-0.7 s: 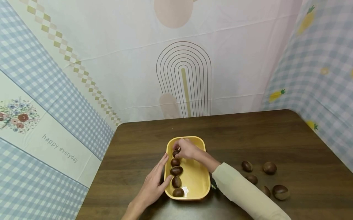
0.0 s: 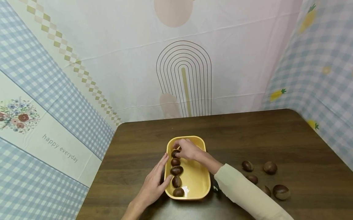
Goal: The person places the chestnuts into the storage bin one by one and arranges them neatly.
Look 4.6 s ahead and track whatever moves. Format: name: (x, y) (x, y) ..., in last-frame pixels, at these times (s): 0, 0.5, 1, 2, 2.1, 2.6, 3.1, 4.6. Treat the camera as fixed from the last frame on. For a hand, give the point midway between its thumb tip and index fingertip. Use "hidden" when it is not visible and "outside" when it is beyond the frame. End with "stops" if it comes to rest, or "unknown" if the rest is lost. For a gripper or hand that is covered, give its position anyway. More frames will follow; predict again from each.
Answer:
dark brown chestnut: (270, 167) (270, 167) (270, 167) (270, 167) (270, 167) (270, 167) (272, 169) (225, 152)
right hand: (175, 151) (178, 148) (191, 144) (243, 148) (247, 149) (263, 159) (268, 168) (223, 153)

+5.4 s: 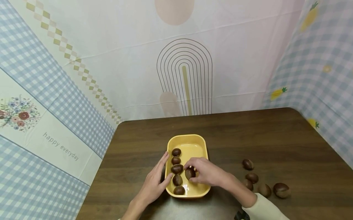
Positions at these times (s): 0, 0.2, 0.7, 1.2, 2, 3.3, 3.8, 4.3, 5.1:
dark brown chestnut: (190, 174) (189, 178) (190, 188) stops
dark brown chestnut: (248, 164) (248, 164) (248, 164) (248, 164) (248, 164) (248, 164) (241, 154) (215, 147) (187, 167)
right hand: (189, 174) (188, 179) (185, 187) (186, 171) (233, 145) (245, 164) (239, 154) (215, 149) (186, 168)

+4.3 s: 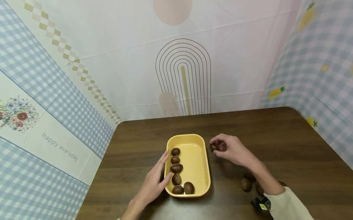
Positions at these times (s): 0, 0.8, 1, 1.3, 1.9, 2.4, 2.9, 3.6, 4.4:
dark brown chestnut: (214, 147) (186, 167) (185, 173) (186, 177) stops
right hand: (214, 148) (185, 167) (184, 171) (183, 172) (187, 162) (218, 144) (259, 152) (273, 183) (272, 177)

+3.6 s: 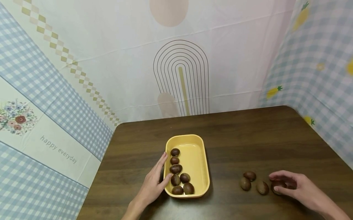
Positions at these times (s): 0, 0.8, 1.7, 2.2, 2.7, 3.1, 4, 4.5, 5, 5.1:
large dark brown chestnut: (279, 187) (275, 178) (209, 154) (190, 161) (187, 166) stops
right hand: (272, 181) (270, 176) (206, 156) (187, 162) (184, 163) (186, 164) (204, 154) (244, 164) (256, 184) (257, 186)

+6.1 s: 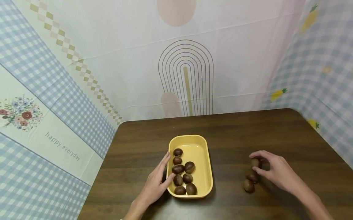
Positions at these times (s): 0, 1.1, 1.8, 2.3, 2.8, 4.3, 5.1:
brown chestnut with tan base: (256, 163) (194, 150) (186, 159) stops
right hand: (252, 163) (191, 152) (185, 156) (192, 148) (220, 145) (250, 176) (248, 174)

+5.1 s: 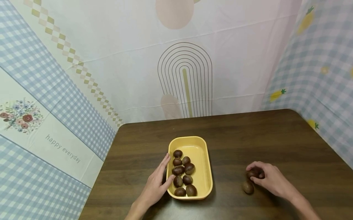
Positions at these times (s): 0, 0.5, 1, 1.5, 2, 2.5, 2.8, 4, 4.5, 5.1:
dark brown chestnut: (252, 174) (243, 161) (221, 147) (198, 145) (187, 148) (186, 151) stops
right hand: (248, 175) (240, 162) (219, 149) (196, 147) (186, 149) (185, 150) (186, 148) (225, 152) (242, 169) (241, 187)

